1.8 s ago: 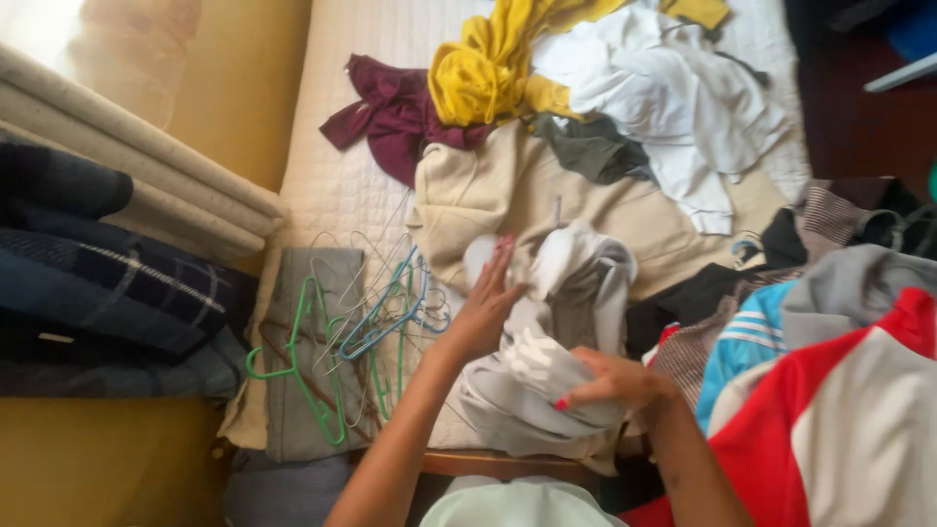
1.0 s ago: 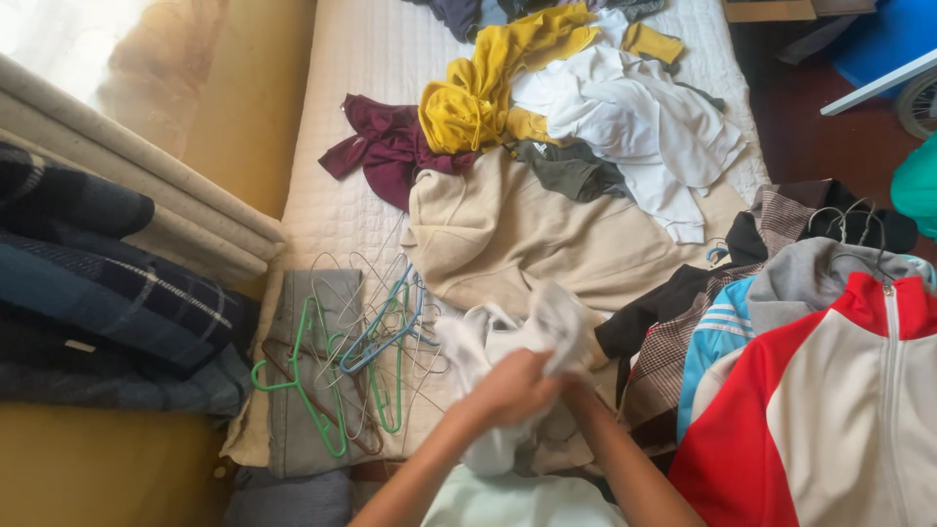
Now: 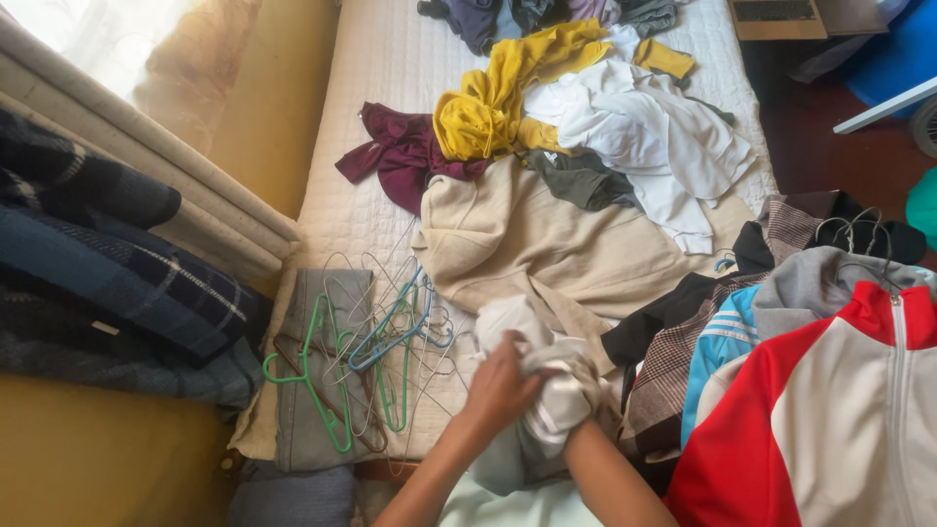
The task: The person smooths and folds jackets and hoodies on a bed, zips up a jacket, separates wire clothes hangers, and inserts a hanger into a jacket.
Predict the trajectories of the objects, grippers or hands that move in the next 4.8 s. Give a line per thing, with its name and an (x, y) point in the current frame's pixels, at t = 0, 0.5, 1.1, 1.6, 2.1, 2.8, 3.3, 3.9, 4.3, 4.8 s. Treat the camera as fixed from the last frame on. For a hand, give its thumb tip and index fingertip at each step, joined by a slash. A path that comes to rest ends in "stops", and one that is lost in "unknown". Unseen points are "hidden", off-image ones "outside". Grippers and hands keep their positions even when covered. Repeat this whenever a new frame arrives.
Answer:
light grey zip jacket: (542, 384) (527, 384) (488, 365) (481, 358) (506, 382) (475, 379) (503, 391) (490, 378) (492, 362) (466, 354)
left hand: (556, 379)/(534, 358) (554, 389)/(548, 390) (425, 290)/(413, 290) (366, 284)/(358, 282) (467, 341)/(435, 349) (409, 373)/(381, 382) (460, 406)/(433, 413) (473, 307)/(483, 301) (470, 311)/(457, 298) (484, 327)/(482, 318)
right hand: (503, 350)/(500, 336) (509, 374)/(504, 357) (562, 385)/(555, 369) (700, 385)/(688, 351) (523, 333)/(527, 303) (520, 414)/(517, 399) (471, 359)/(473, 359) (497, 329)/(521, 291) (525, 310)/(524, 291) (498, 337)/(496, 307)

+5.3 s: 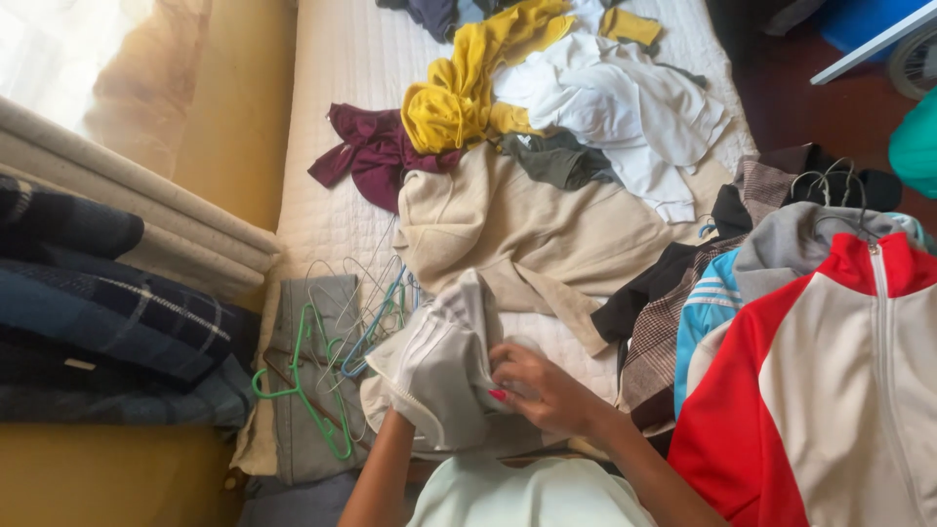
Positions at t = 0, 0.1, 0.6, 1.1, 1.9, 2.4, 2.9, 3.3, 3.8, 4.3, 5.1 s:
light grey zip jacket: (447, 366) (457, 368) (499, 380) (506, 383) (508, 365) (504, 362) (514, 378) (522, 388) (504, 383) (484, 366) (546, 405)
left hand: (464, 341)/(463, 329) (469, 347)/(469, 334) (525, 382)/(529, 365) (492, 370)/(498, 354) (495, 369)/(483, 338) (497, 367)/(490, 339) (518, 411)/(529, 390) (511, 373)/(519, 363) (416, 329)/(429, 330) (429, 353)/(437, 342) (483, 387)/(478, 339)
right hand: (508, 390)/(504, 381) (510, 375)/(506, 370) (499, 367)/(492, 367) (511, 364)/(504, 363) (517, 333)/(513, 328) (508, 340)/(505, 334) (519, 378)/(514, 373) (522, 372)/(518, 367) (665, 329)/(661, 319) (732, 275)/(731, 248) (639, 473)/(617, 438)

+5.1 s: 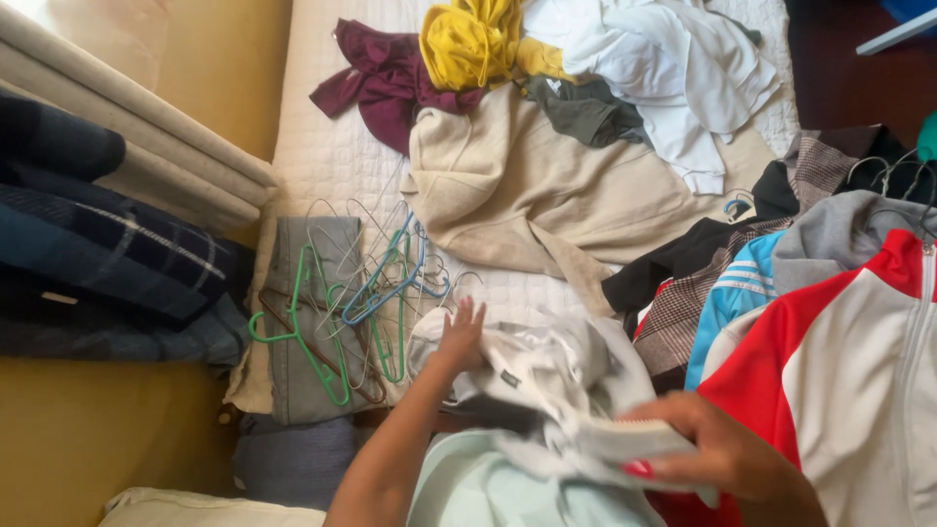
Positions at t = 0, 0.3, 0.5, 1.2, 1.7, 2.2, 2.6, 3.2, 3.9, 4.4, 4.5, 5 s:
light grey zip jacket: (556, 388) (554, 393) (537, 400) (504, 219) (504, 221) (515, 271) (507, 256) (501, 261) (451, 236) stops
green plastic hanger: (312, 326) (312, 326) (312, 326) (312, 326) (312, 326) (312, 326) (312, 326) (312, 326) (312, 326) (305, 317) (305, 317) (286, 257)
left hand: (481, 354)/(480, 305) (436, 380)/(431, 383) (401, 382)/(409, 378) (461, 320)/(471, 288) (459, 300)/(467, 287) (472, 369)/(467, 361) (427, 295)/(417, 291) (396, 312)/(384, 311) (305, 300)/(286, 296) (280, 303)/(241, 300) (278, 306)/(254, 300) (269, 265)/(269, 256)
right hand: (654, 472)/(630, 432) (730, 494)/(699, 458) (754, 454)/(721, 428) (537, 351)/(544, 313) (544, 325)/(543, 308) (577, 390)/(581, 389) (473, 329)/(477, 314) (479, 343)/(478, 330) (429, 286)/(429, 271) (353, 300)/(349, 276) (356, 306)/(350, 280) (355, 292)/(349, 275)

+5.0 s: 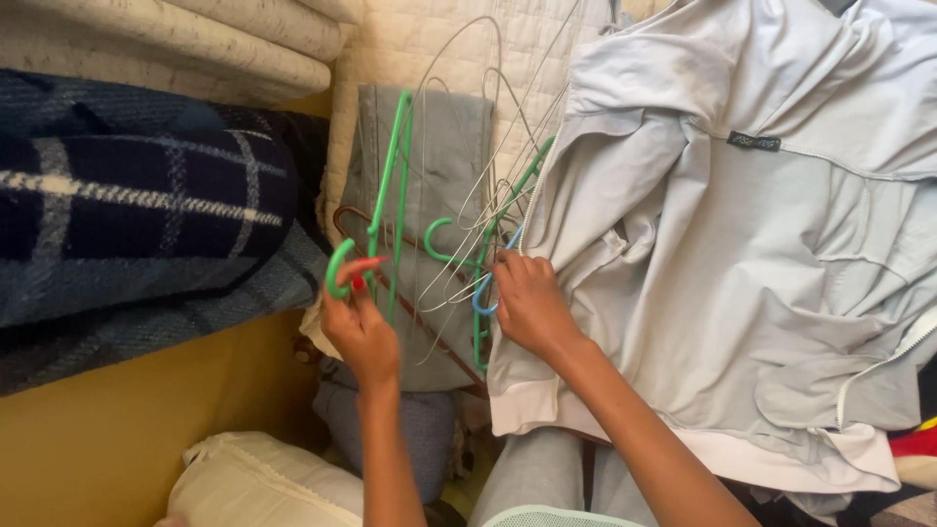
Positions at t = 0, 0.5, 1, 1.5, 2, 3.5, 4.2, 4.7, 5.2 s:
green plastic hanger: (384, 220) (417, 236) (373, 191) (383, 194) (416, 222) stops
green plastic hanger: (490, 249) (490, 249) (490, 249) (490, 249) (487, 258) (451, 282) (448, 287) (430, 311) (471, 290)
thin wire hanger: (468, 271) (468, 251) (448, 271) (566, 317) (565, 335) (566, 345) (551, 337) (481, 336) (490, 296)
left hand: (360, 278)/(359, 257) (386, 331)/(408, 306) (360, 235)/(378, 226) (400, 263)/(352, 230) (466, 352)/(471, 349) (493, 341)/(520, 333) (443, 319)/(455, 302) (396, 334)/(392, 325) (395, 315)/(381, 296)
right hand: (500, 295)/(491, 263) (421, 228)/(451, 168) (447, 246)/(446, 249) (630, 271)/(617, 315) (631, 303)/(608, 303) (604, 297)/(584, 274) (593, 314)/(575, 293) (520, 320)/(507, 289) (528, 308)/(517, 289)

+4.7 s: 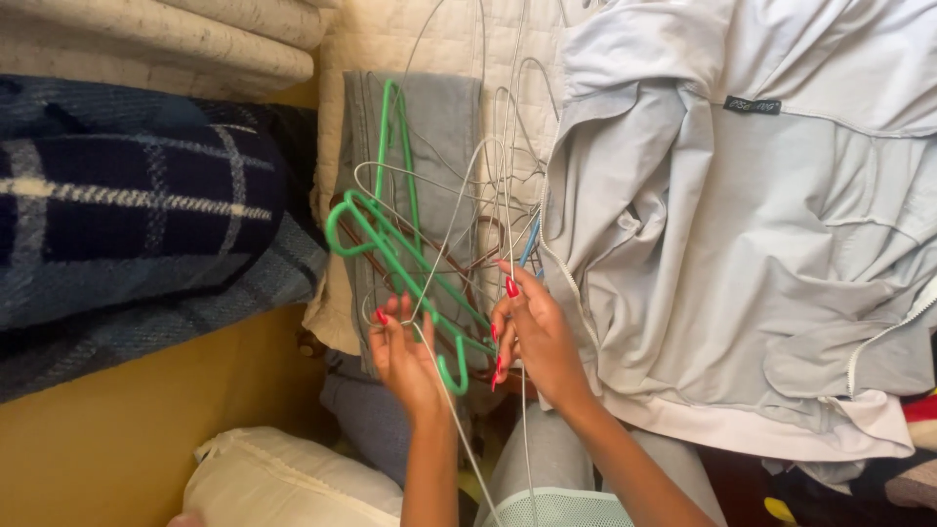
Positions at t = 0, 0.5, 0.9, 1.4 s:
green plastic hanger: (425, 293) (462, 269) stops
thin wire hanger: (476, 315) (482, 274) (603, 280) (738, 258)
left hand: (390, 317)/(386, 309) (385, 297)/(370, 279) (562, 305)/(560, 301) (806, 236)/(801, 233)
right hand: (513, 296)/(499, 266) (522, 284)/(510, 265) (632, 292)/(671, 247) (762, 339)/(764, 290)

